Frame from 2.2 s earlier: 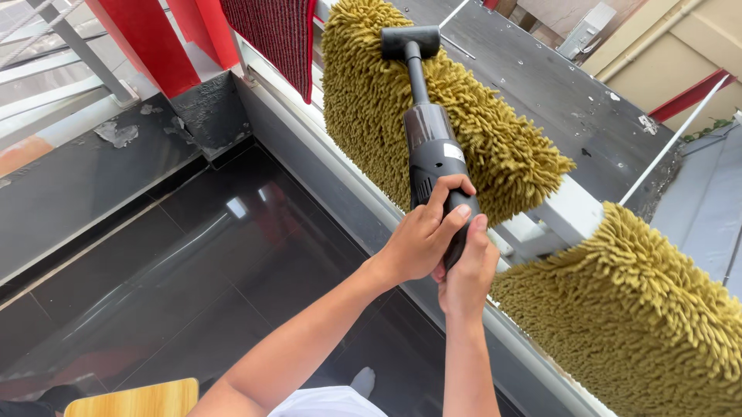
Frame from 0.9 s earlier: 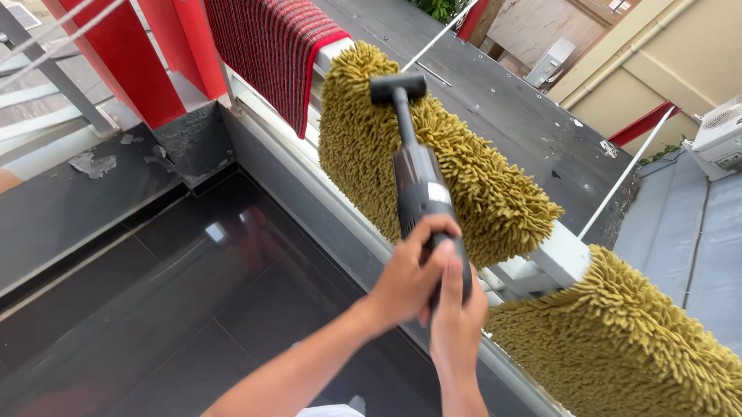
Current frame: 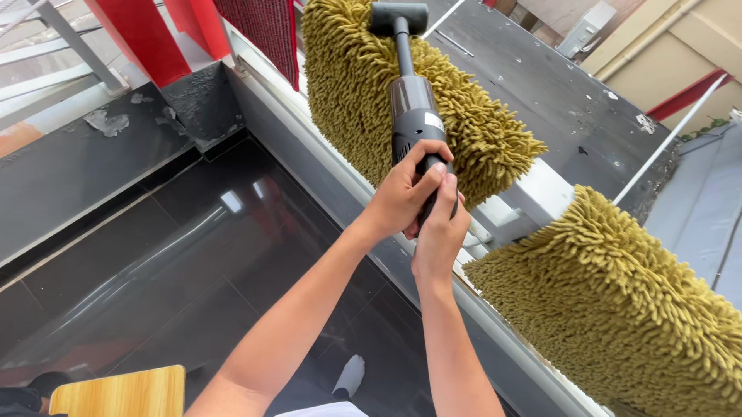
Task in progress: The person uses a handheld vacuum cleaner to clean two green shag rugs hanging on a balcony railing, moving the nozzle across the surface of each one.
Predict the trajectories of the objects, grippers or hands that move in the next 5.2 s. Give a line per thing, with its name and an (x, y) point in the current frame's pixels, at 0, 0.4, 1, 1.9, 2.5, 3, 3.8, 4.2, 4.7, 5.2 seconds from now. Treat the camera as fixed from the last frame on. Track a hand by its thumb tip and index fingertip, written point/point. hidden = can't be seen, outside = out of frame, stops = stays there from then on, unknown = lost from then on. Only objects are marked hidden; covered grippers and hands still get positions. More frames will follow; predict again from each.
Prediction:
black handheld vacuum cleaner: (414, 118) (439, 213) (457, 205) (435, 211) (356, 108) (340, 126) (392, 141) (445, 190) (433, 132) (387, 91)
left hand: (441, 170)/(449, 159) (463, 284)/(473, 269) (482, 280)/(490, 265) (443, 278)/(456, 268) (375, 156)/(389, 143) (350, 169)/(368, 163) (415, 191)/(427, 183) (474, 250)/(480, 237) (457, 185)/(462, 168) (413, 144)/(419, 128)
right hand: (455, 180)/(429, 191) (475, 295)/(448, 296) (491, 291)/(462, 286) (457, 283)/(437, 299) (396, 167)/(372, 189) (385, 194)/(361, 199) (432, 211)/(406, 233) (487, 277)/(456, 288) (475, 195)/(447, 214) (427, 149)/(404, 169)

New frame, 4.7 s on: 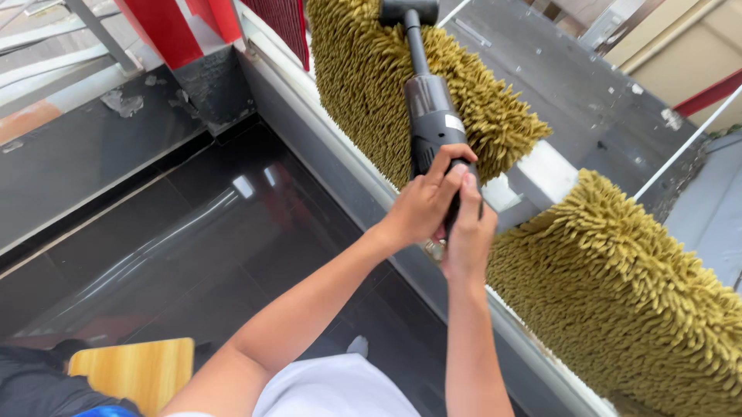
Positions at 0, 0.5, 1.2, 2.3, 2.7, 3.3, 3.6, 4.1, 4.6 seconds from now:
black handheld vacuum cleaner: (432, 117) (388, 75) (339, 100) (359, 80) (392, 161) (427, 193) (448, 158) (466, 176) (474, 191)
left hand: (454, 171)/(461, 154) (412, 130)/(419, 114) (346, 154)/(357, 145) (369, 124)/(375, 95) (395, 219)/(375, 170) (429, 259)/(412, 196) (453, 212)/(438, 155) (472, 229)/(457, 169) (486, 243)/(466, 181)
right hand: (473, 182)/(444, 202) (426, 135)/(403, 155) (376, 172)/(351, 183) (384, 137)/(364, 149) (407, 233)/(391, 223) (441, 264)/(421, 262) (463, 226)/(436, 242) (474, 247)/(447, 256) (494, 262)/(453, 274)

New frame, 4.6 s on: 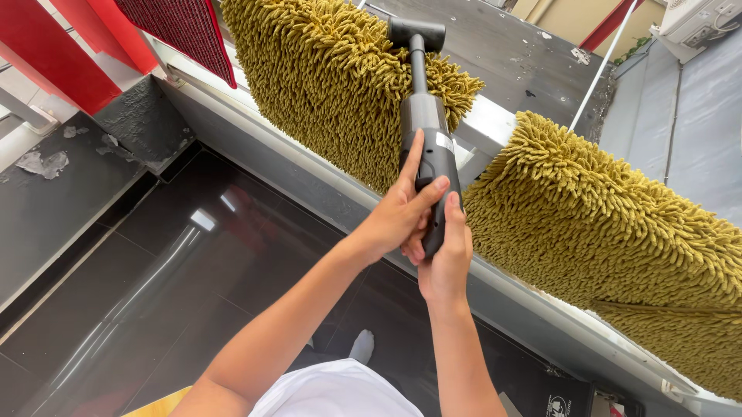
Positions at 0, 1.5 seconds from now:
black handheld vacuum cleaner: (425, 134) (466, 197)
left hand: (447, 180)/(417, 129) (479, 253)/(452, 195)
right hand: (459, 197)/(425, 220) (494, 263)/(461, 279)

